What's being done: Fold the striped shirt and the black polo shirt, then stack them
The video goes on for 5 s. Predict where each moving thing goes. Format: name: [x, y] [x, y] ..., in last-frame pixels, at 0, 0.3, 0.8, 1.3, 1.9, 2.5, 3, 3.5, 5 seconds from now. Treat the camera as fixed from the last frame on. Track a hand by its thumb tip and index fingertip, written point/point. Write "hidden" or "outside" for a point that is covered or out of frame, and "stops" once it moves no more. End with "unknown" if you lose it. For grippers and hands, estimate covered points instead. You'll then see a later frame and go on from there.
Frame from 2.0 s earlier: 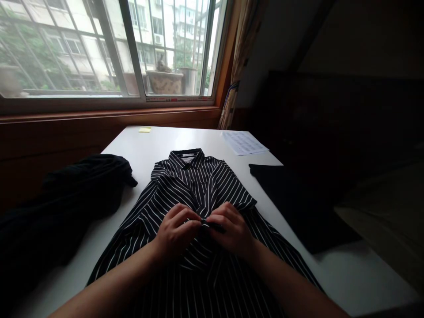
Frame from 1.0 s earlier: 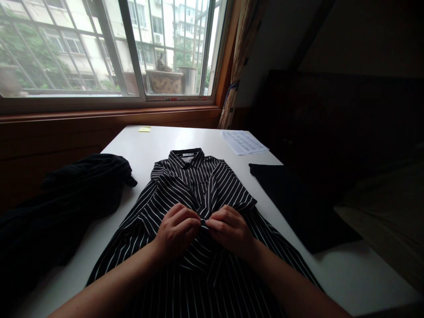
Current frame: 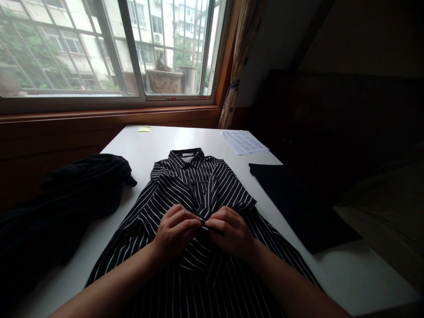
left hand: [198, 224]/[202, 226] [197, 222]/[201, 226] [197, 223]/[202, 227] [198, 224]/[201, 228] [196, 226]/[199, 229] [197, 221]/[202, 222] [198, 223]/[201, 226] [196, 221]/[200, 222] [198, 218]/[203, 217]

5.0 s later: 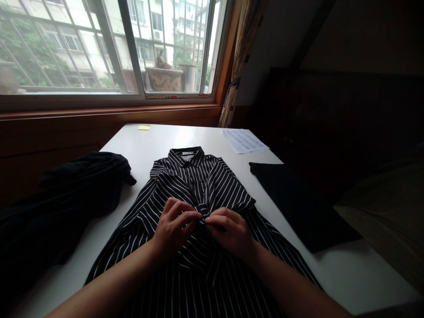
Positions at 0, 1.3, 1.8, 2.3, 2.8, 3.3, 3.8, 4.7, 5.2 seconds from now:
left hand: [197, 216]/[203, 215] [195, 218]/[201, 217] [186, 209]/[190, 204] [186, 205]/[187, 201] [177, 203]/[180, 193] [176, 207]/[183, 204] [188, 203]/[184, 199] [197, 213]/[195, 203] [198, 214]/[196, 202]
right hand: [209, 225]/[205, 222] [210, 224]/[206, 224] [208, 225]/[207, 215] [209, 221]/[203, 217] [212, 225]/[207, 224] [206, 232]/[203, 233] [206, 231]/[198, 230] [205, 222]/[201, 217] [203, 222]/[202, 216]

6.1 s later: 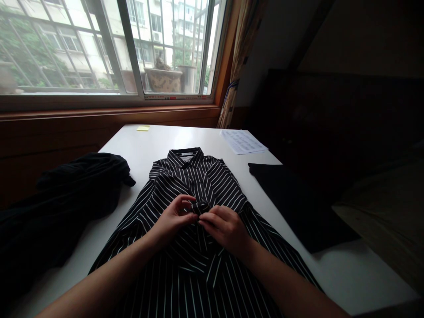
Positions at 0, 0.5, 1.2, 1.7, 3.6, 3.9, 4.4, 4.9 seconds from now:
left hand: [198, 216]/[195, 200] [190, 204]/[186, 196] [195, 211]/[199, 208] [216, 288]/[227, 249] [91, 188]/[103, 167] [154, 231]/[162, 209] [148, 248]/[154, 222] [164, 190]/[165, 182]
right hand: [203, 222]/[200, 219] [201, 242]/[193, 213] [271, 174]/[272, 165] [296, 179]/[307, 171] [227, 206]/[224, 192] [248, 214]/[243, 201] [281, 240]/[266, 228] [264, 188]/[258, 184]

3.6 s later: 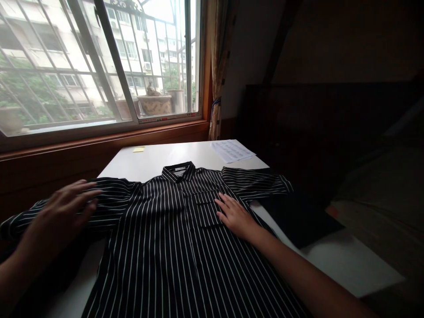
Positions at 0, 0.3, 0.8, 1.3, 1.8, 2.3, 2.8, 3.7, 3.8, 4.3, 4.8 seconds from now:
black shirt with white stripes: [192, 249] [193, 248] [193, 247] [191, 246] [188, 241] [188, 239] [188, 234] [187, 234] [187, 235] [187, 234] [186, 231]
left hand: [92, 211]/[103, 191] [152, 245]/[158, 223] [147, 264]/[152, 237] [159, 205]/[160, 198] [163, 186]/[161, 178] [162, 181]/[160, 174] [174, 177]/[174, 174] [164, 181]/[166, 181] [168, 186]/[169, 182] [166, 187]/[166, 179] [165, 187]/[162, 178]
right hand: [219, 213]/[216, 200] [238, 219]/[233, 207] [270, 240]/[256, 230] [248, 192]/[243, 189] [247, 180]/[250, 179] [261, 174]/[265, 176] [195, 184]/[196, 176] [206, 177]/[206, 169] [204, 175]/[202, 169] [171, 171]/[172, 169] [169, 170]/[168, 166]

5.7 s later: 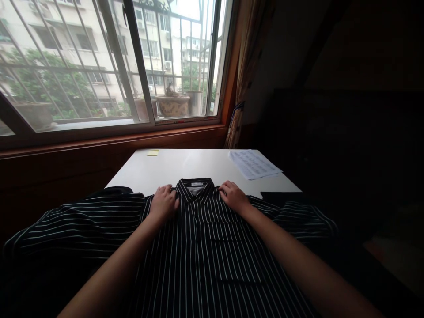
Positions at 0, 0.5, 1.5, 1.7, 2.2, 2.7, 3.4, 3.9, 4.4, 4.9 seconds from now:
left hand: [180, 199]/[178, 193] [188, 194]/[186, 186] [209, 180]/[208, 175] [209, 178]/[209, 174] [229, 206]/[228, 195] unknown
right hand: [221, 191]/[217, 189] [210, 199]/[211, 188] [222, 204]/[224, 191] [242, 202]/[240, 193] [311, 211]/[319, 210] [357, 228]/[362, 220] [364, 251]/[369, 243] [349, 228]/[362, 235] [336, 212]/[342, 214] [363, 201]/[358, 197]

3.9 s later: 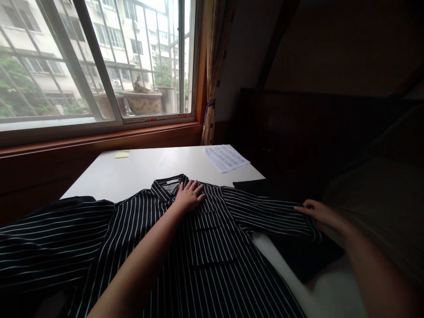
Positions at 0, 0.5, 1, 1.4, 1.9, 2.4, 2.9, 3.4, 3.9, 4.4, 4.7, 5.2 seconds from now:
left hand: [205, 195]/[203, 185] [206, 194]/[203, 184] [205, 190]/[203, 182] [203, 190]/[202, 182] [216, 198]/[216, 188] [216, 198]/[215, 187] [209, 241]/[212, 220] [157, 216]/[154, 203] [148, 205]/[146, 193] [147, 208]/[147, 195] [167, 220]/[165, 205] [174, 253]/[180, 229]
right hand: [297, 203]/[305, 207] [288, 192]/[292, 193] [304, 180]/[301, 178] [294, 188]/[294, 186] [300, 189]/[296, 187] [232, 213]/[229, 201] [232, 216]/[230, 201] [200, 204]/[201, 193] [195, 196]/[197, 185] [201, 195]/[203, 184] [180, 212]/[183, 197] [180, 217]/[180, 202]

